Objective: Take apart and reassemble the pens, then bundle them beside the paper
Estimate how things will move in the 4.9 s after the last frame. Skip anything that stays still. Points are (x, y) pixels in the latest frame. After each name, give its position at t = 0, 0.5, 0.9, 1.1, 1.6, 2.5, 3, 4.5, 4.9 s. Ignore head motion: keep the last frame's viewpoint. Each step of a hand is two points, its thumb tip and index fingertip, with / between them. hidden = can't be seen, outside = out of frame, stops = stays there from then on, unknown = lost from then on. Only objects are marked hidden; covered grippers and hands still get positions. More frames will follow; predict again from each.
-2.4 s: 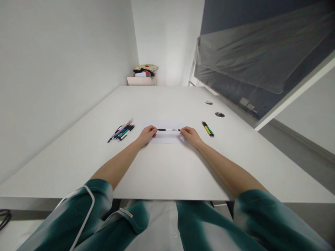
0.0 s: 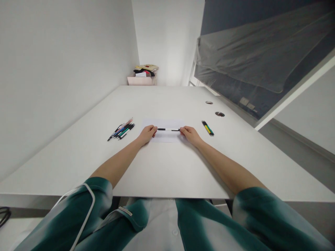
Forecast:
left hand: (159, 127)/(156, 132) (159, 126)/(155, 133) (158, 127)/(155, 133) (158, 126)/(155, 133) (159, 126)/(155, 133) (157, 128)/(157, 128) (159, 130)/(161, 130) (162, 132)/(161, 136) (162, 130)/(161, 135)
right hand: (179, 128)/(181, 134) (179, 127)/(180, 134) (179, 127)/(181, 134) (179, 127)/(181, 134) (179, 127)/(181, 134) (179, 130)/(180, 131) (178, 135)/(175, 133) (173, 135)/(171, 135) (173, 135)/(172, 134)

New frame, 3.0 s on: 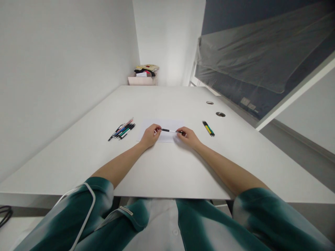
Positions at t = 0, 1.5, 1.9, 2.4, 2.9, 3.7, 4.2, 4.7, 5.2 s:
left hand: (160, 130)/(161, 130) (163, 132)/(162, 136) (162, 130)/(162, 135) (164, 135)/(165, 135) (165, 135)/(165, 135) (164, 133)/(163, 138) (164, 135)/(165, 134) (164, 134)/(164, 135) (163, 135)/(166, 133)

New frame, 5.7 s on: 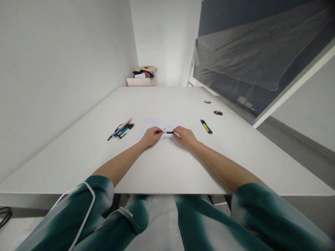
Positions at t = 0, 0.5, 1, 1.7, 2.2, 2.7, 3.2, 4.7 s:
thin ink refill: (163, 132) (165, 131) (162, 129) (166, 131) (172, 132) (173, 133) stops
left hand: (162, 133)/(163, 133) (156, 132)/(157, 131) (154, 130)/(155, 131) (159, 131)/(160, 131) (157, 131)/(157, 132) (156, 132)/(156, 132) (156, 136)/(151, 128) (156, 133)/(156, 132)
right hand: (174, 135)/(172, 133) (180, 133)/(178, 131) (182, 131)/(177, 129) (176, 133)/(174, 130) (177, 134)/(175, 135) (177, 134)/(176, 134) (178, 137)/(180, 128) (178, 135)/(179, 126)

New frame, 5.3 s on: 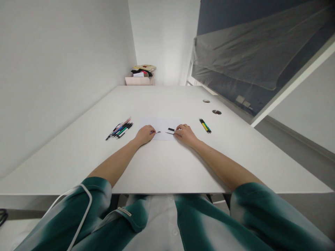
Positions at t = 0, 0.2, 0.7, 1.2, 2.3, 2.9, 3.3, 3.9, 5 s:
left hand: (154, 133)/(156, 134) (155, 133)/(156, 134) (159, 134)/(160, 135) (160, 135)/(161, 136) (159, 133)/(160, 133) (159, 132)/(161, 131) (162, 133)/(161, 133) stops

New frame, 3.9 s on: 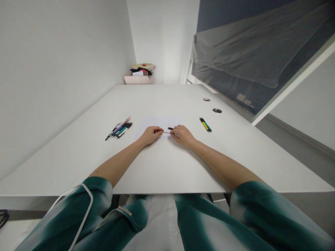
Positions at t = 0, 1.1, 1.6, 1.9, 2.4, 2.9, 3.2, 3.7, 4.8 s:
thin ink refill: (169, 133) (166, 132) (164, 130) (160, 128) (160, 128) (163, 130) (163, 130) (162, 130) hidden
left hand: (163, 133)/(163, 133) (161, 133)/(163, 133) (156, 131)/(158, 131) (154, 130)/(155, 130) (154, 129)/(155, 129) (157, 131)/(159, 131) (160, 132)/(162, 129) (161, 132)/(161, 130) (162, 133)/(163, 132)
right hand: (172, 134)/(170, 135) (172, 131)/(170, 131) (177, 130)/(175, 130) (181, 130)/(178, 129) (180, 129)/(177, 129) (175, 132)/(172, 131) (175, 133)/(172, 131) (174, 133)/(172, 132) (173, 134)/(169, 132)

